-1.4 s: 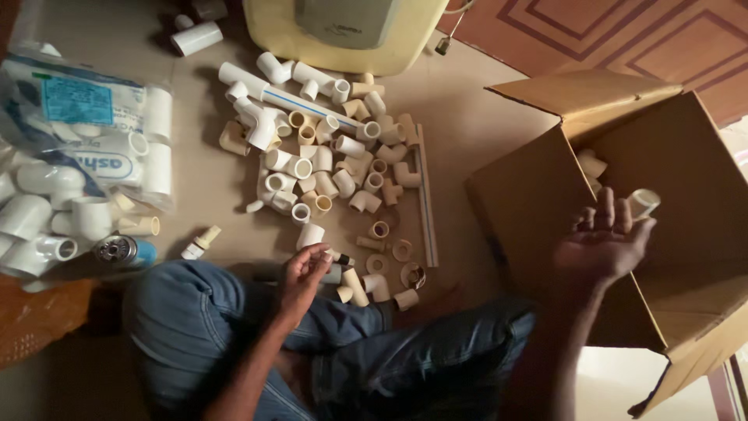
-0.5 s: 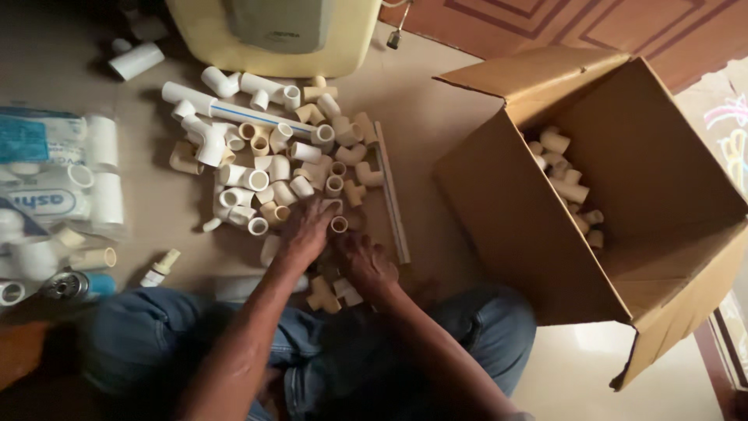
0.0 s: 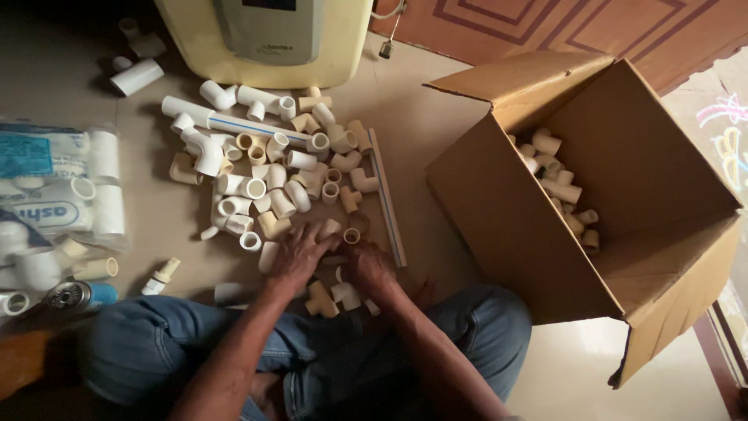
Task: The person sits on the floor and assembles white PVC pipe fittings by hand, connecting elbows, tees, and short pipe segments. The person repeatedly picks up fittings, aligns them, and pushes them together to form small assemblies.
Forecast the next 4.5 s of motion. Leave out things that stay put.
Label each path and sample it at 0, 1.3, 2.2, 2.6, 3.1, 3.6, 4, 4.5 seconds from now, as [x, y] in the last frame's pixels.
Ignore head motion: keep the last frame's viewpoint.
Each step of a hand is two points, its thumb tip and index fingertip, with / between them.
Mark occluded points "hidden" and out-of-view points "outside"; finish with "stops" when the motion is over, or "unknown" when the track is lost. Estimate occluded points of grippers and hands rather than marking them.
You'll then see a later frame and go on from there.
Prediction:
white PVC elbow: [330, 228] [264, 283] [258, 276] stops
beige threaded tank connector: hidden [300, 263] [271, 275] [270, 278] [271, 280] [277, 280] [281, 278] [281, 274]
left hand: [315, 249]/[336, 233] [262, 268]/[274, 261] [248, 261]/[267, 266] [251, 261]/[266, 267] [253, 263]/[265, 268] [255, 266]/[267, 267] [260, 267]/[271, 268] [253, 261]/[264, 263]
right hand: [345, 267]/[340, 257] [301, 277]/[296, 253] [298, 285]/[276, 271] [297, 298]/[274, 277] [285, 300]/[280, 273] [284, 290]/[286, 268] [291, 275]/[292, 280] [293, 278]/[295, 278]

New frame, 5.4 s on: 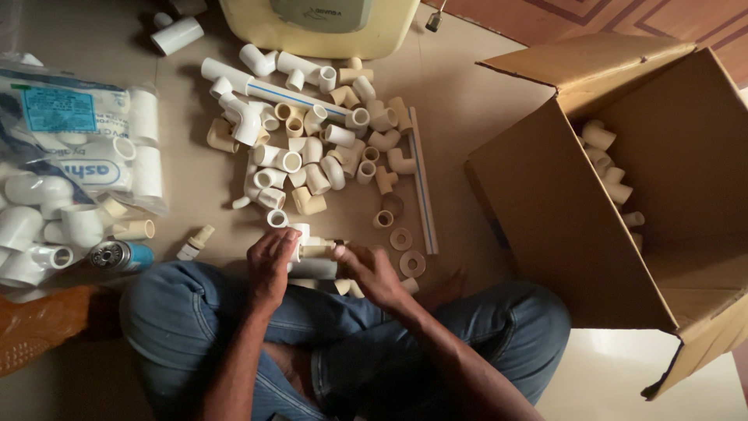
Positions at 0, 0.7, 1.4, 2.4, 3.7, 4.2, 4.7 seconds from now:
white PVC elbow: [294, 253] [296, 252] [297, 251] [301, 250] [308, 246] [307, 252] [310, 253]
beige threaded tank connector: [320, 251] [322, 251] [323, 253] [326, 252] [334, 244] [334, 253] [339, 256]
left hand: [290, 235]/[300, 235] [291, 235]/[300, 236] [293, 236]/[302, 235] [295, 236]/[301, 237] [313, 246]/[313, 236] [304, 241]/[311, 236] [318, 256]/[313, 229]
right hand: [337, 255]/[333, 253] [341, 251]/[340, 256] [341, 249]/[338, 256] [332, 256]/[337, 257] [348, 245]/[353, 245] [334, 264]/[339, 245] [349, 252]/[343, 258]

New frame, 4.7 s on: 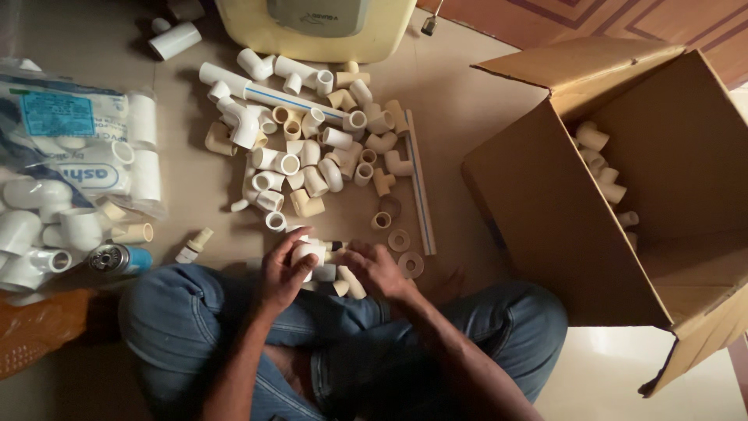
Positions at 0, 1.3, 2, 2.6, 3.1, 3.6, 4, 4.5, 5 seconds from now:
white PVC elbow: [307, 255] [305, 276] [326, 273] [323, 268] [319, 263] [326, 266] [336, 272] [328, 265] [292, 240]
beige threaded tank connector: [337, 257] [326, 263] [345, 269] [342, 267] [341, 265] [347, 258] [341, 251] [334, 242] [327, 233]
left hand: [316, 257]/[310, 231] [307, 251]/[319, 255] [334, 286]/[338, 251] [311, 250]/[323, 275] [332, 277]/[325, 254] [331, 273]/[328, 249] [334, 278]/[332, 255] [333, 273]/[326, 249] [302, 247]/[301, 240]
right hand: [347, 253]/[340, 260] [341, 268]/[327, 246] [342, 268]/[352, 268] [348, 263]/[346, 247] [344, 270]/[346, 262] [341, 265]/[349, 253] [341, 261]/[342, 245] [343, 258]/[343, 242] [342, 247]/[355, 210]

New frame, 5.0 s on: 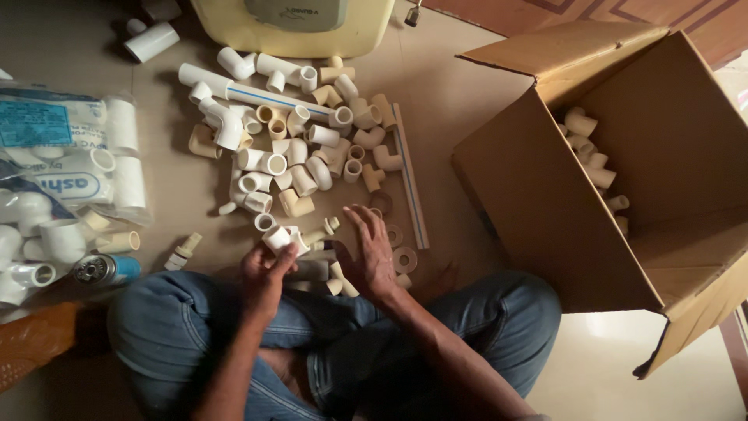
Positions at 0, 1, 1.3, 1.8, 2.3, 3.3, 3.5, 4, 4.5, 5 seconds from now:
white PVC elbow: [284, 241] [333, 277] [357, 307] [365, 331] [349, 346] [324, 269] [324, 268] [323, 264] [279, 266] [273, 252]
beige threaded tank connector: [319, 233] [353, 259] [367, 287] [368, 312] hidden hidden hidden [363, 258] [315, 263] [308, 258]
left hand: [294, 248]/[293, 241] [321, 262]/[340, 269] [345, 287]/[369, 302] [359, 309]/[378, 330] [347, 316]/[362, 322] [315, 266]/[329, 271] [321, 249]/[332, 254] [328, 245]/[324, 247] [302, 283]/[274, 247] [295, 267]/[260, 245]
right hand: [335, 246]/[346, 208] [368, 230]/[349, 219] [370, 255]/[348, 246] [374, 287]/[350, 278] [318, 359]/[306, 343] [342, 233]/[335, 237] [378, 211]/[369, 221] [390, 209]/[368, 212] [334, 243]/[319, 251] [316, 274]/[307, 257]

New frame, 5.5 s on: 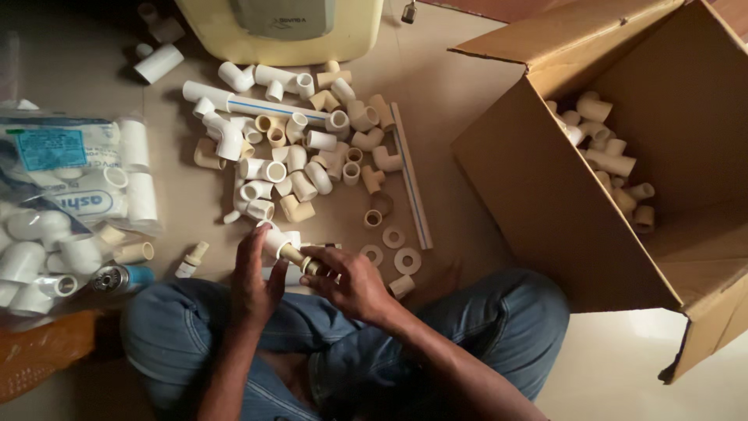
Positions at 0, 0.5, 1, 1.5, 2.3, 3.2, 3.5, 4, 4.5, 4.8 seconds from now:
white PVC elbow: [277, 243] [273, 246] [294, 261] [307, 292] [308, 294] [315, 280] [317, 261] [300, 264] [296, 256] [289, 255]
beige threaded tank connector: [300, 260] [296, 264] [310, 278] [321, 324] hidden [336, 276] [333, 275] [326, 273] [324, 260] [314, 257]
left hand: [287, 257]/[264, 227] [278, 258]/[263, 228] [280, 268]/[290, 246] [307, 283]/[299, 276] [310, 276]/[311, 269] [327, 291]/[321, 266] [318, 298]/[316, 249] [298, 276]/[303, 247] [299, 266]/[296, 242] [287, 252]/[284, 243]
right hand: [305, 285]/[305, 250] [298, 289]/[301, 255] [303, 293]/[308, 293] [301, 323]/[305, 345] [315, 313]/[315, 311] [336, 273]/[342, 265] [336, 272]/[352, 259] [335, 277]/[330, 282] [328, 264]/[328, 261] [327, 263]/[323, 252]

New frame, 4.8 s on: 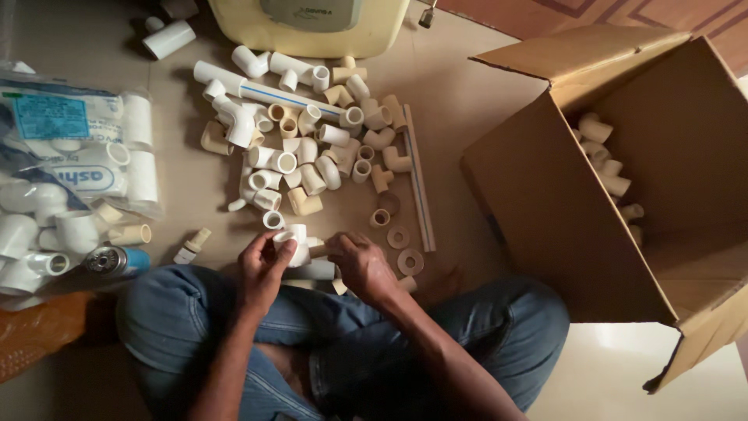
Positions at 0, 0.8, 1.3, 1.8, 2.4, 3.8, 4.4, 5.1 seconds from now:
white PVC elbow: [292, 247] [288, 250] [277, 256] stops
beige threaded tank connector: [319, 250] [317, 251] [301, 261] [314, 262] [309, 263] [312, 257] stops
left hand: [291, 243]/[287, 234] [285, 240]/[285, 229] [273, 232]/[279, 241] [280, 236]/[283, 241] [276, 236]/[279, 239] [272, 234]/[276, 236] stops
right hand: [334, 257]/[331, 246] [331, 255]/[328, 246] [321, 270]/[313, 250] [323, 267]/[318, 259] [325, 262]/[320, 264] [328, 262]/[325, 243] stops

